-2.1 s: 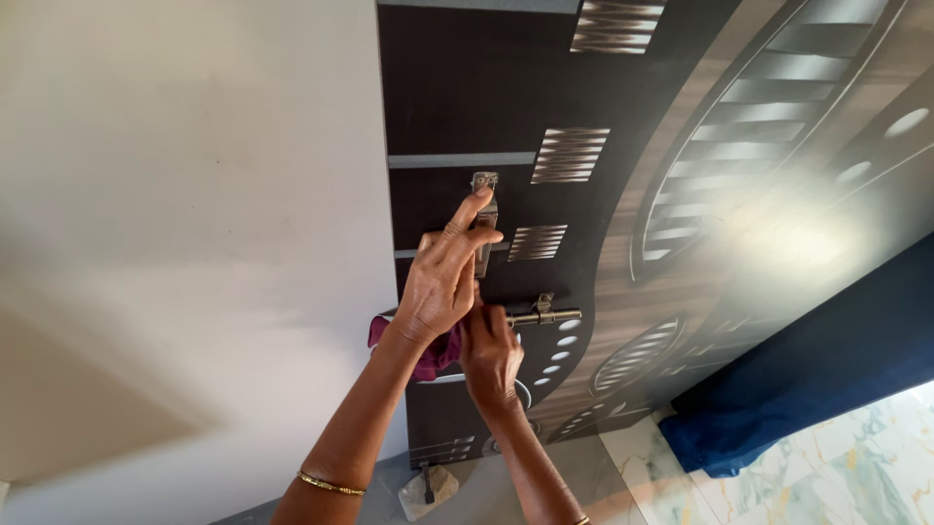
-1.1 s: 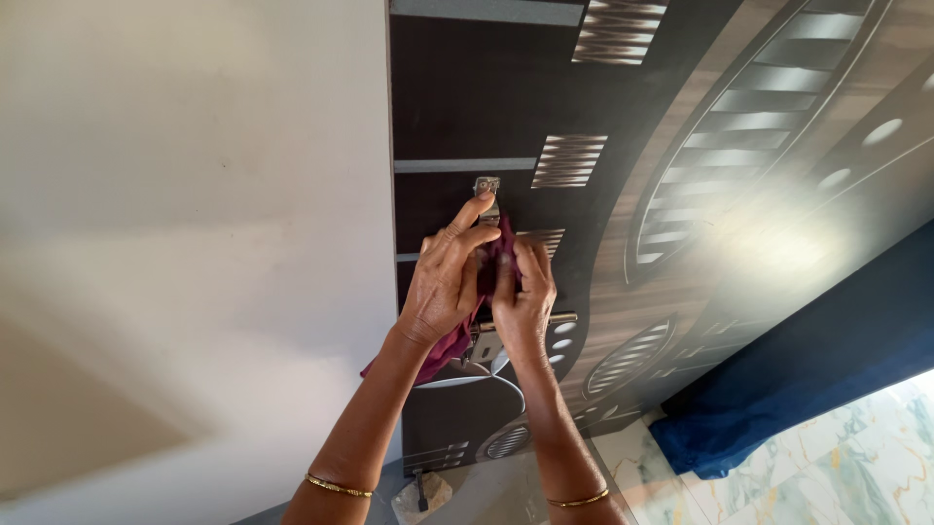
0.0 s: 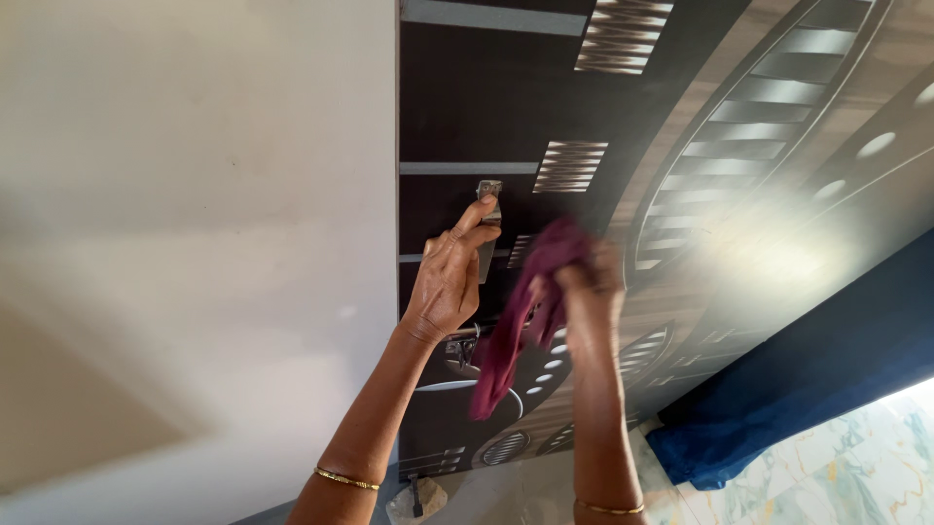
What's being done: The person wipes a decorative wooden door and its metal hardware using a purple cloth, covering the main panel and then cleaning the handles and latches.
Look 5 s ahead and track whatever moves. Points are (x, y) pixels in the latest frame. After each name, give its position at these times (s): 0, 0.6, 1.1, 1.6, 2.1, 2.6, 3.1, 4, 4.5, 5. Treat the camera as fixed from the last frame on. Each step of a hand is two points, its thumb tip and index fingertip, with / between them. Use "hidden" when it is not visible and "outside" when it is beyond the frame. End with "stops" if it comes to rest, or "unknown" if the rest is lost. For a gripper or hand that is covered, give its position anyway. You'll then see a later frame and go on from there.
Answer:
purple cloth: (528, 299) (564, 330) (513, 376) (504, 406) (478, 399) (422, 335) (429, 353) (426, 366) (494, 340) (485, 371)
left hand: (465, 253)/(493, 231) (473, 246)/(497, 225) (470, 312)/(502, 291) (460, 423)/(464, 402) (416, 382)/(421, 381) (397, 316)/(403, 291) (398, 336)/(405, 313) (410, 369)/(401, 336) (404, 345)/(396, 303) (401, 330)/(392, 290)
right hand: (555, 263)/(559, 245) (511, 320)/(502, 307) (533, 369)/(531, 346) (530, 398)/(510, 380) (501, 401)/(508, 384) (439, 351)/(455, 328) (391, 366)/(445, 353) (446, 367)/(432, 355) (493, 356)/(525, 333) (497, 369)/(502, 353)

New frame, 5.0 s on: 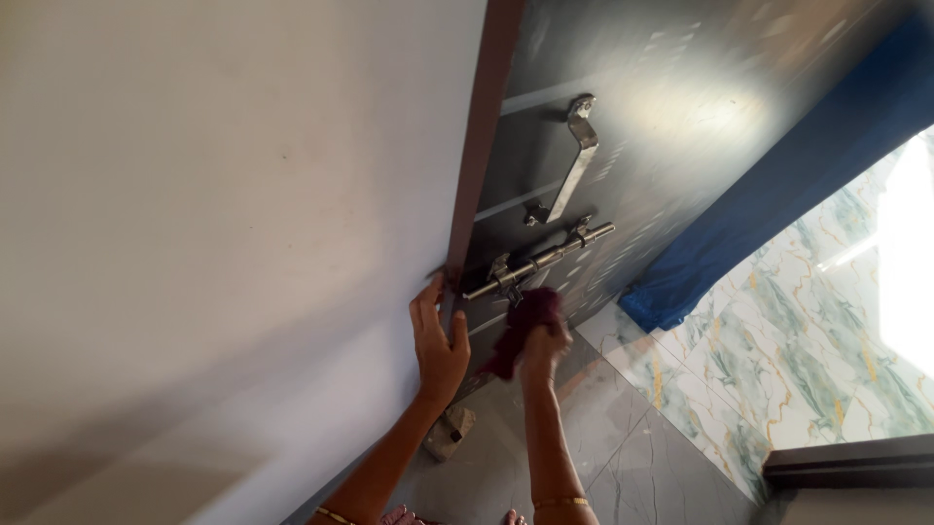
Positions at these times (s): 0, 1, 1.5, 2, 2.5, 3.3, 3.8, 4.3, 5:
purple cloth: (528, 321) (532, 282) (513, 332) (514, 270) (480, 263) (519, 312) (489, 139) (483, 231) (442, 290)
left hand: (459, 313)/(439, 278) (492, 299)/(483, 289) (484, 299)/(480, 288) (486, 301)/(477, 296) (474, 310)/(473, 298) (473, 318)/(476, 288) (472, 216)/(456, 161) (479, 287)/(478, 269) (443, 337)/(445, 326)
right hand: (540, 316)/(538, 299) (545, 300)/(542, 266) (541, 299)/(534, 285) (520, 301)/(526, 257) (489, 278)/(482, 249) (547, 269)/(545, 258) (514, 170)/(499, 111) (470, 248)/(476, 235) (450, 316)/(447, 293)

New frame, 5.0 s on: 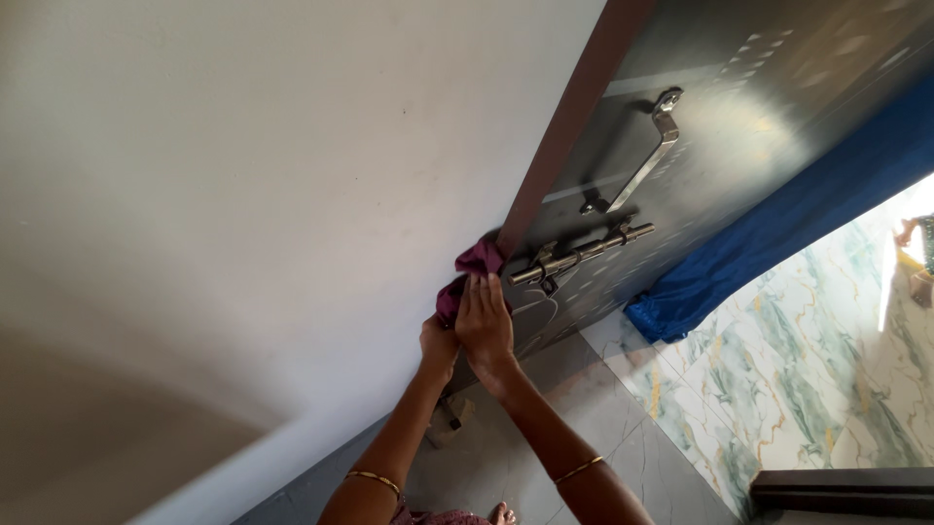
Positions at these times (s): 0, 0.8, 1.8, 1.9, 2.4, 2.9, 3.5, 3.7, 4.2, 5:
purple cloth: (467, 276) (453, 364) (496, 317) (492, 320) (488, 354) (530, 299) (515, 317) (529, 302) (505, 318) (500, 331)
left hand: (458, 323)/(460, 313) (427, 365)/(435, 349) (473, 308)/(474, 298) (468, 317)/(469, 308) (469, 354)/(471, 349) (515, 310)/(517, 291) (505, 296)/(510, 291) (501, 298)/(497, 284) (492, 285)/(476, 261) (492, 284)/(476, 268)
right hand: (471, 302)/(472, 279) (483, 362)/(473, 350) (502, 315)/(513, 301) (499, 324)/(509, 309) (499, 360)/(512, 343) (524, 304)/(539, 286) (536, 303)/(546, 281) (526, 296)/(540, 279) (514, 315)/(525, 296) (522, 305)/(530, 302)

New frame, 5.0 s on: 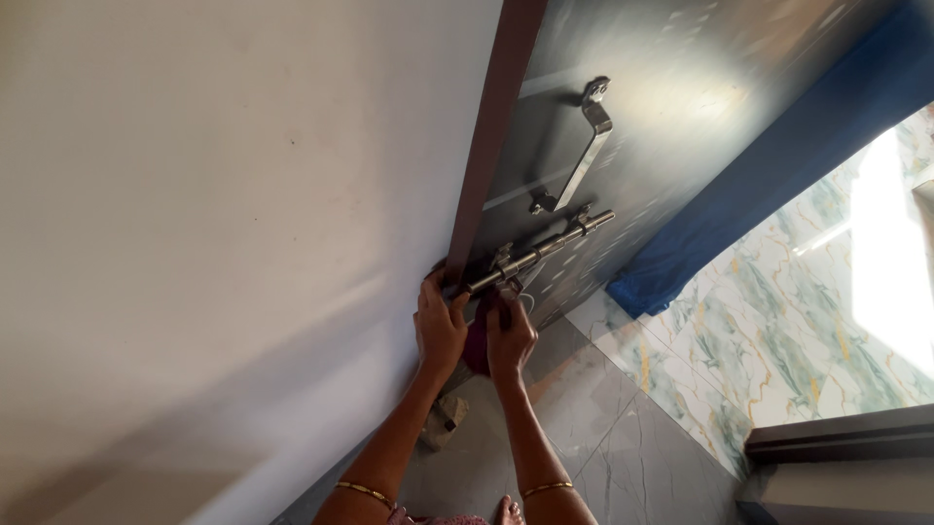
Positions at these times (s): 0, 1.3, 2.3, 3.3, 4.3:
purple cloth: (482, 335) (510, 319) (484, 326) (479, 325) (461, 358)
left hand: (464, 292)/(447, 276) (462, 297)/(443, 277) (463, 298)/(443, 280) (463, 298)/(443, 280) (439, 363)/(429, 347)
right hand: (502, 307)/(510, 302) (527, 298)/(525, 276) (513, 297)/(515, 301) (501, 297)/(516, 298) (481, 360)/(480, 334)

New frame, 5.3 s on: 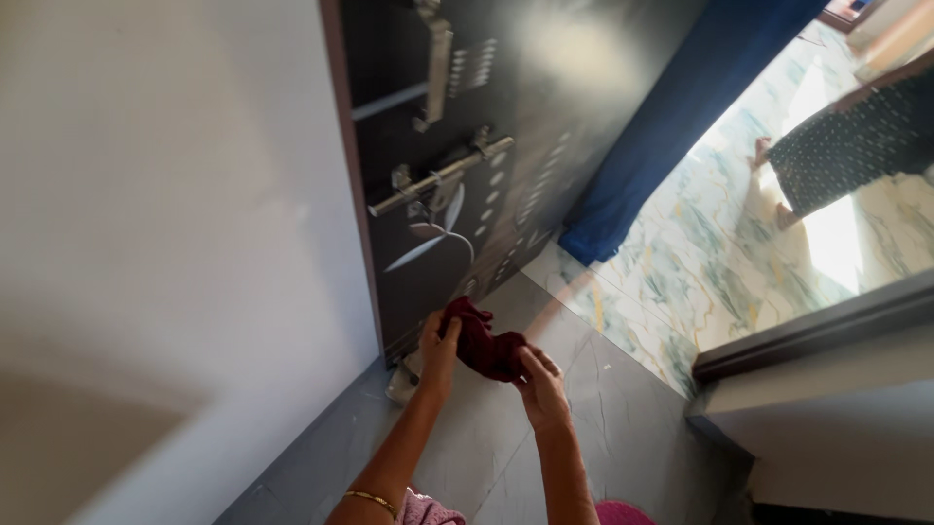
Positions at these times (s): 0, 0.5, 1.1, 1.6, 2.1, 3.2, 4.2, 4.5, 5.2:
purple cloth: (485, 341) (531, 376) (554, 381) (535, 377) (522, 391) (543, 385) (526, 389) (515, 449) (497, 370)
left hand: (458, 320)/(461, 313) (472, 372)/(474, 351) (543, 375)/(546, 378) (522, 373)/(529, 373) (499, 354)/(513, 356) (514, 357)/(519, 361) (534, 359)/(538, 347) (550, 388)/(560, 378) (453, 378)/(439, 370)
right hand: (522, 352)/(516, 343) (588, 388)/(598, 368) (588, 359)/(582, 340) (559, 367)/(565, 348) (571, 359)/(561, 362) (577, 366)/(576, 355) (560, 366)/(561, 354) (531, 389)/(536, 381) (537, 350)/(522, 349)

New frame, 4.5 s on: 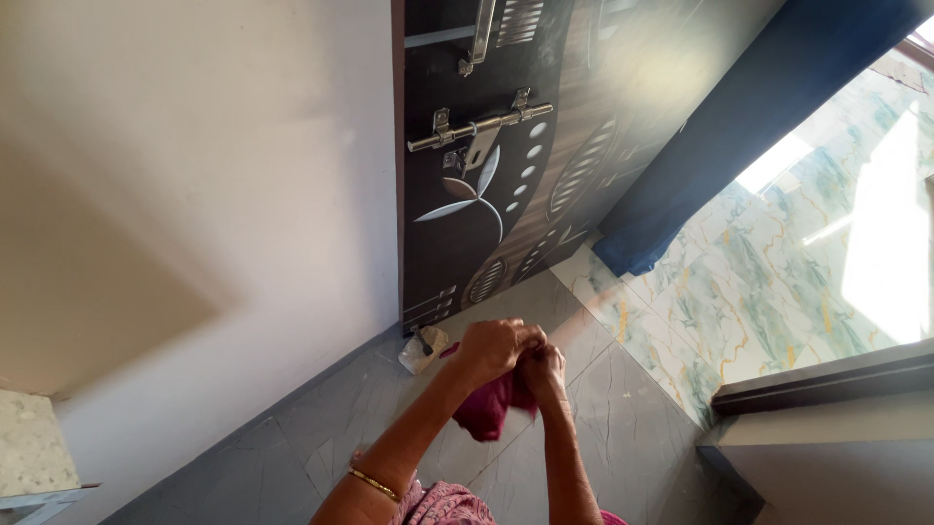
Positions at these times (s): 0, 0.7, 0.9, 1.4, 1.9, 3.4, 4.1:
purple cloth: (489, 398) (488, 329) (449, 298) (418, 182) (414, 183) (417, 192) (446, 219)
left hand: (530, 343)/(541, 336) (444, 325)/(434, 317) (419, 293)/(418, 301) (407, 189)/(401, 172) (403, 179)/(406, 168) (396, 190)/(398, 180) (450, 226)/(422, 207)
right hand: (516, 350)/(523, 345) (530, 319)/(517, 319) (497, 293)/(489, 290) (439, 199)/(445, 189) (403, 217)/(420, 200) (428, 206)/(427, 204) (499, 204)/(488, 196)

